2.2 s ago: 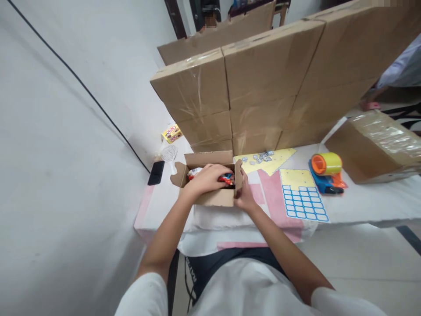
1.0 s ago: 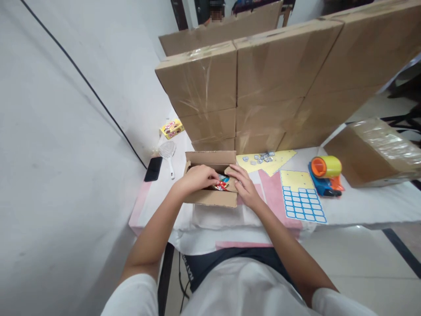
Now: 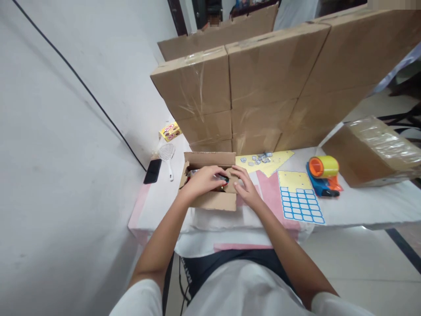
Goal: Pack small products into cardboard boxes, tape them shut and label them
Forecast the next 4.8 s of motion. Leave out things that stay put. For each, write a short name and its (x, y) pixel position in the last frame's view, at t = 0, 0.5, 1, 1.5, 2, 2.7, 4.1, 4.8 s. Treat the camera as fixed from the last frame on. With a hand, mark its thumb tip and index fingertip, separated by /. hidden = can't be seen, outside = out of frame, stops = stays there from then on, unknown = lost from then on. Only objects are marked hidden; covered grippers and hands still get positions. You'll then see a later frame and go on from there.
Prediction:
blue and orange tape dispenser with yellow roll: (324, 175) (324, 175) (324, 175) (324, 175) (326, 179) (267, 221) (281, 212) (249, 185)
strip of clear tape: hidden hidden hidden hidden hidden hidden (200, 221) (232, 218)
left hand: (223, 181)/(226, 178) (195, 200)/(194, 180) (214, 192)/(207, 179) (212, 192)/(206, 181) (211, 192)/(203, 178) (262, 229)/(262, 231) (198, 214)/(198, 208) (231, 223)/(231, 216)
right hand: (234, 183)/(229, 173) (230, 180)/(223, 164) (234, 178)/(225, 170) (291, 177)/(299, 166) (315, 167)/(319, 165) (265, 211)/(263, 205) (294, 196)/(284, 193) (233, 218)/(233, 223)

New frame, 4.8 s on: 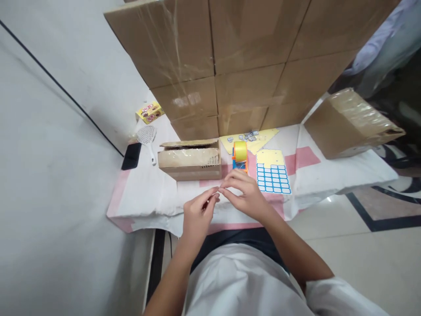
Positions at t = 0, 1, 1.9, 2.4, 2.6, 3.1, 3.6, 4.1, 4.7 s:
blue and orange tape dispenser with yellow roll: (240, 157) (240, 157) (240, 157) (240, 157) (240, 157) (240, 157) (240, 157) (259, 169) (260, 175)
strip of clear tape: (218, 190) (220, 155) (185, 147) (181, 145) (182, 141) (187, 152) hidden hidden hidden
left hand: (218, 196)/(218, 190) (203, 174)/(202, 166) (182, 156)/(176, 156) (181, 167)/(168, 165) (181, 169)/(170, 160) (193, 172)/(191, 160) (195, 172)/(192, 161) (196, 171)/(192, 154) (195, 171)/(192, 157)
right hand: (220, 189)/(220, 194) (222, 155)/(224, 159) (190, 140)/(189, 144) (184, 139)/(184, 144) (184, 135)/(187, 140) (188, 145)/(189, 146) (198, 135)/(203, 128) (258, 155)/(258, 158) (274, 167)/(270, 164)

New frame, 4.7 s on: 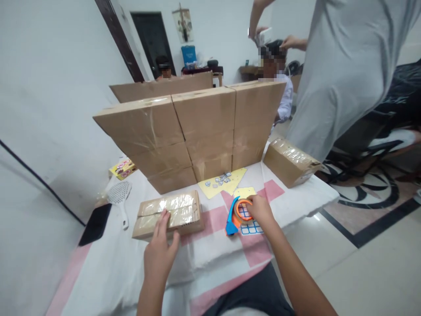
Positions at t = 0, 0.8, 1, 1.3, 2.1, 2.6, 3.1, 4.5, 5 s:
blue and orange tape dispenser with yellow roll: (239, 216) (218, 218) (219, 214) (219, 214) (222, 200) stops
sheet of blue-bordered labels: (249, 213) (249, 213) (249, 213) (249, 213) (245, 211) (241, 214) (246, 230) (231, 251) (234, 258)
left hand: (174, 229)/(169, 212) (172, 231)/(169, 215) (172, 232)/(169, 215) (171, 234)/(169, 221) (226, 217)/(217, 202) (248, 238)/(244, 219) (235, 249)/(244, 241) (204, 277)/(198, 259) (225, 279)/(218, 258)
right hand: (249, 204)/(246, 202) (212, 198)/(213, 191) (211, 201)/(218, 185) (236, 201)/(238, 193) (249, 208)/(257, 198) (248, 208)/(252, 203) unknown

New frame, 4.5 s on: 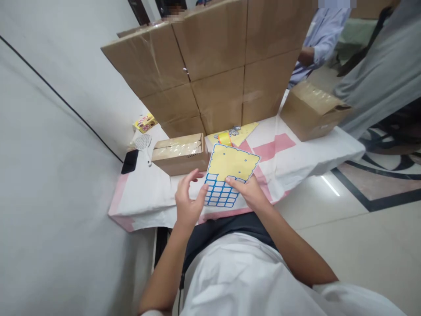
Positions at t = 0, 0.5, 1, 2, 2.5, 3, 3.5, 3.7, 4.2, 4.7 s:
small cardboard box: (181, 154) (181, 154) (181, 154) (181, 154) (181, 154) (181, 152) (174, 157) stops
sheet of blue-bordered labels: (227, 176) (228, 178) (230, 178) (249, 146) stops
small blue-bordered label: hidden hidden (209, 180) (189, 168) (196, 158) (190, 133) (212, 147) (203, 160) (199, 162) (199, 162)
left hand: (202, 185)/(197, 172) (217, 186)/(213, 173) (210, 182)/(210, 184) (190, 167)/(185, 168) (179, 163)/(177, 160) (175, 160)/(174, 153) (168, 160)/(168, 156) (166, 160)/(166, 158) stops
right hand: (225, 179)/(226, 166) (215, 182)/(217, 172) (216, 182)/(220, 173) (228, 143)/(228, 141) (199, 156)/(200, 161) (191, 133)/(195, 137) (211, 147)/(215, 151) (205, 159)/(204, 161) (203, 162)/(200, 164) (198, 164)/(201, 159)

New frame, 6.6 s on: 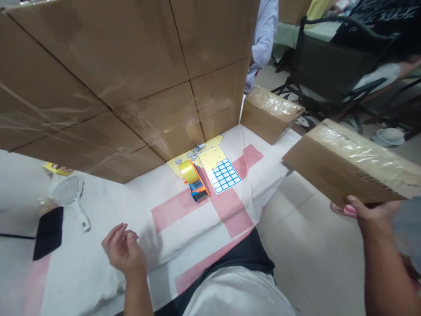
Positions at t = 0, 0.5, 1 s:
left hand: (133, 232)/(128, 226) (137, 228)/(135, 222) (158, 202)/(153, 194)

